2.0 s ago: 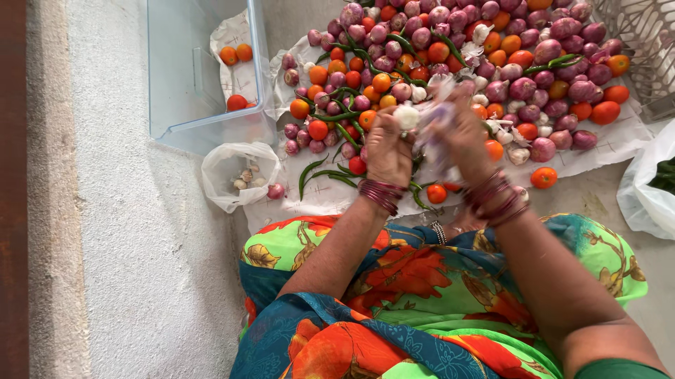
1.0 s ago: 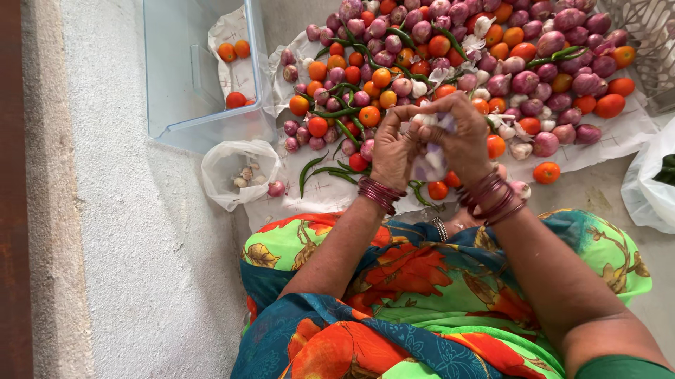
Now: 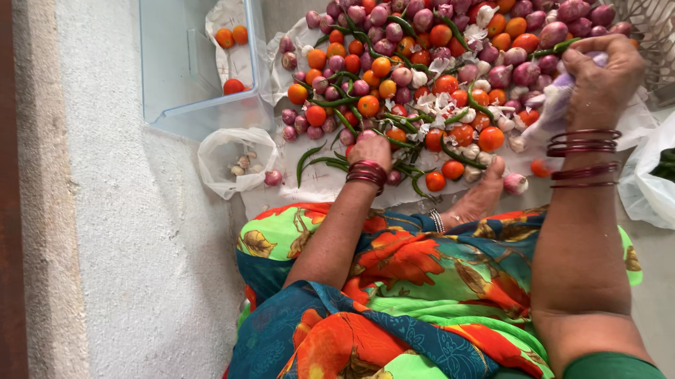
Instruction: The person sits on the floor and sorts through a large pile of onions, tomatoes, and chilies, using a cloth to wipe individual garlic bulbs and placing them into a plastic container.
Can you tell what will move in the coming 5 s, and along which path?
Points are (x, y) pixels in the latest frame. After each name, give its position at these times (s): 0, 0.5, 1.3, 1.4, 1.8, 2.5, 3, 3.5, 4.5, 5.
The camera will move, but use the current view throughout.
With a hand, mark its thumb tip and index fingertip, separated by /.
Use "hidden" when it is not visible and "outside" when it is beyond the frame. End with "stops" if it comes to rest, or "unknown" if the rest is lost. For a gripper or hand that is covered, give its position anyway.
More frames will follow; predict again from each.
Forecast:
purple and white dotted cloth: (553, 105) (494, 108) (453, 128) (466, 131) (431, 141) (431, 152) (437, 142) (430, 156) (437, 142) (486, 122)
white garlic bulb: (410, 121) (404, 125) (412, 108) (404, 108) (423, 121) (423, 107) (419, 119) (430, 120) (320, 127) (282, 143)
left hand: (382, 153)/(380, 148) (403, 132)/(400, 115) (392, 105)/(407, 95) (381, 104)/(401, 101) (424, 120)/(418, 111) (434, 122)/(417, 87) (426, 124)/(429, 98) (440, 130)/(425, 100) (315, 133)/(315, 121) (251, 128)/(252, 130)
right hand: (569, 62)/(578, 47) (494, 83)/(505, 55) (484, 70)/(476, 74) (494, 65)/(479, 67) (430, 103)/(431, 104) (440, 109)/(441, 102) (441, 105)/(435, 98) (448, 100)/(447, 111) (444, 96)/(450, 93) (524, 62)/(530, 68)

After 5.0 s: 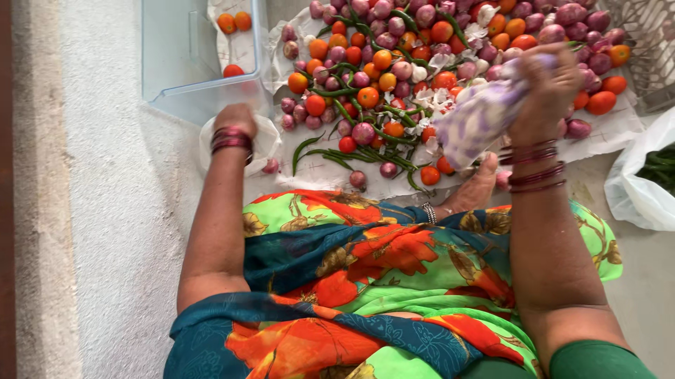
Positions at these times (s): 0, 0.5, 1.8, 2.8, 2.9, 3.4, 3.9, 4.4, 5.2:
purple and white dotted cloth: (483, 114) (556, 95) (564, 87) (417, 116) (423, 116) (418, 105) (450, 107) (436, 84) (439, 124)
white garlic bulb: (281, 126) (249, 136) stops
white garlic bulb: (418, 73) hidden hidden (407, 102) (411, 101) (404, 91) (402, 84) (447, 116) (423, 87)
left hand: (248, 113)/(249, 115) (416, 86)/(426, 71) (432, 106)/(437, 95) (404, 103)/(405, 92) (409, 99)/(412, 89) (403, 93)/(411, 85) (386, 85)/(401, 74) (433, 114)/(448, 104) (410, 94)/(418, 76)
right hand: (522, 55)/(528, 61) (641, 26)/(642, 21) (625, 34)/(636, 24) (412, 103)/(418, 90) (424, 93)/(431, 88) (409, 101)/(413, 89) (490, 53)/(477, 49) (438, 89)/(435, 91) (454, 58)/(455, 50)

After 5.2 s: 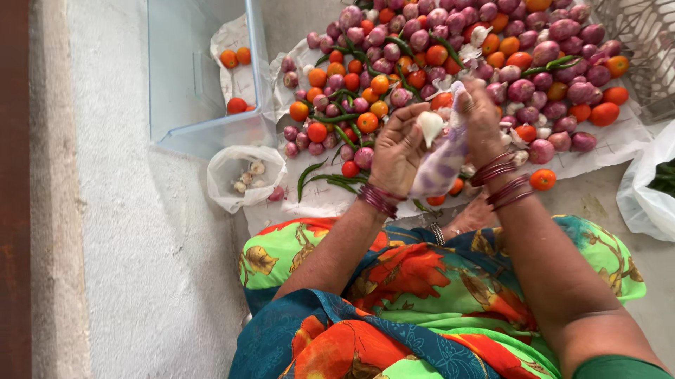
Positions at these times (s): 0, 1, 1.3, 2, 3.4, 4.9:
purple and white dotted cloth: (445, 153) (437, 139) (440, 161) (444, 158) (439, 162) (454, 151)
left hand: (416, 126)/(423, 109) (421, 126)/(424, 111) (415, 125)/(423, 111) (416, 122)/(428, 115) (407, 121)/(421, 111) (297, 149)/(291, 147)
right hand: (456, 91)/(456, 83) (429, 128)/(441, 111) (444, 105)/(451, 99) (454, 99)/(450, 104) (454, 101)/(445, 116) (479, 88)/(480, 100)

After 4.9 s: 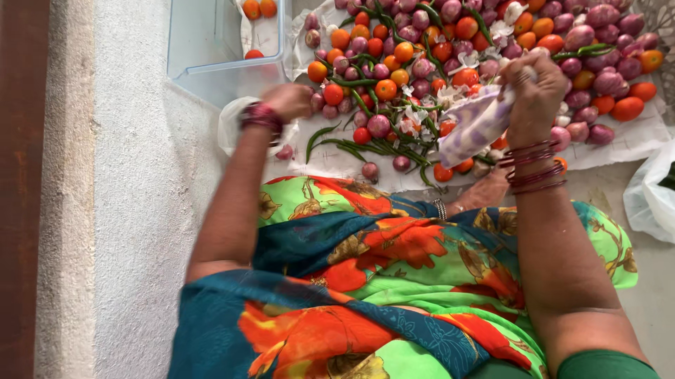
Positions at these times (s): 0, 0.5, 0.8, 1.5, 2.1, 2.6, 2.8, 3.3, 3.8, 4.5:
purple and white dotted cloth: (474, 126) (539, 106) (603, 100) (644, 101) (515, 119) (446, 133) (445, 141) (444, 123) (440, 146) (456, 134)
white garlic bulb: hidden hidden hidden hidden (429, 81) (452, 95) (460, 106) (439, 93) (443, 90) (447, 97)
left hand: (306, 111)/(301, 109) (333, 104)/(342, 88) (422, 132)/(456, 111) (491, 106)/(495, 100) (413, 76)/(422, 64) (444, 100)/(445, 87) (453, 106)/(454, 89) (434, 95)/(433, 80) (428, 94)/(431, 75) (431, 90)/(442, 84)
right hand: (511, 60)/(510, 74) (646, 36)/(632, 47) outside outside (514, 72)/(522, 57) (458, 89)/(465, 87) (469, 76)/(469, 87) (432, 102)/(440, 75) (456, 101)/(452, 83) (488, 65)/(482, 78)

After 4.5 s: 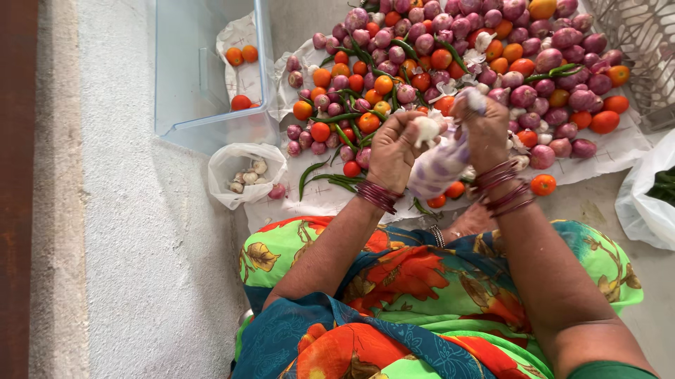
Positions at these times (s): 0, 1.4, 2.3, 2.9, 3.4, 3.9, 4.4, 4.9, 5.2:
purple and white dotted cloth: (441, 160) (441, 160) (451, 151) (436, 160) (435, 158) (440, 155) (437, 160) (436, 162) (434, 169)
white garlic bulb: (426, 128) (427, 124) (414, 126) (427, 134) (427, 120) (411, 119) (428, 127) (430, 125) (433, 134)
left hand: (410, 124)/(420, 117) (412, 130)/(414, 111) (409, 124)/(410, 117) (430, 145)/(422, 117) (432, 133)/(426, 107) (420, 131)/(402, 95) (439, 140)/(434, 107) (434, 135)/(434, 107) (441, 146)/(435, 120)
right hand: (461, 96)/(457, 107) (446, 105)/(456, 85) (464, 101)/(469, 70) (438, 118)/(442, 113) (431, 128)/(434, 110) (469, 111)/(465, 127) (443, 124)/(448, 115) (443, 121)/(441, 109) (441, 113)/(438, 120)

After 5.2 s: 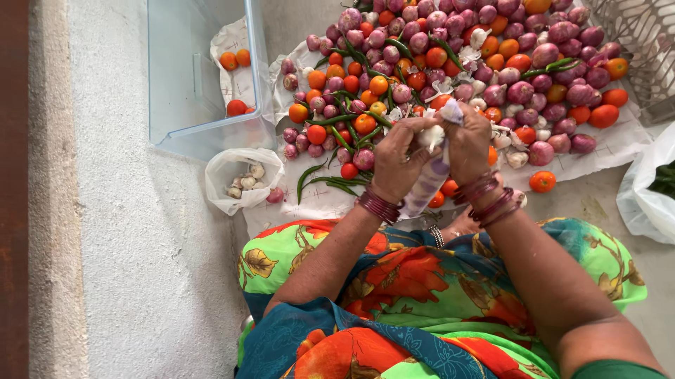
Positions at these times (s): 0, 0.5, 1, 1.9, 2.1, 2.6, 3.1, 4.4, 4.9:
purple and white dotted cloth: (431, 171) (435, 172) (434, 184) (427, 202) (413, 209) stops
white garlic bulb: (430, 136) (430, 130) (435, 141) (411, 121) (430, 125) (431, 126) (429, 133) (413, 142) hidden
left hand: (438, 148)/(432, 122) (422, 142)/(427, 113) (433, 141)/(433, 123) (421, 133)/(409, 99) (425, 134)/(424, 110) (427, 139)/(416, 108) (434, 139)/(427, 117) (409, 134)/(415, 131) (247, 138)/(251, 135)
right hand: (438, 115)/(436, 122) (437, 134)/(435, 117) (434, 136)/(429, 129) (426, 170)/(419, 143) (436, 130)/(434, 109) (468, 97)/(453, 126) (435, 121)/(436, 120) (417, 134)/(422, 137) (441, 103)/(441, 110)

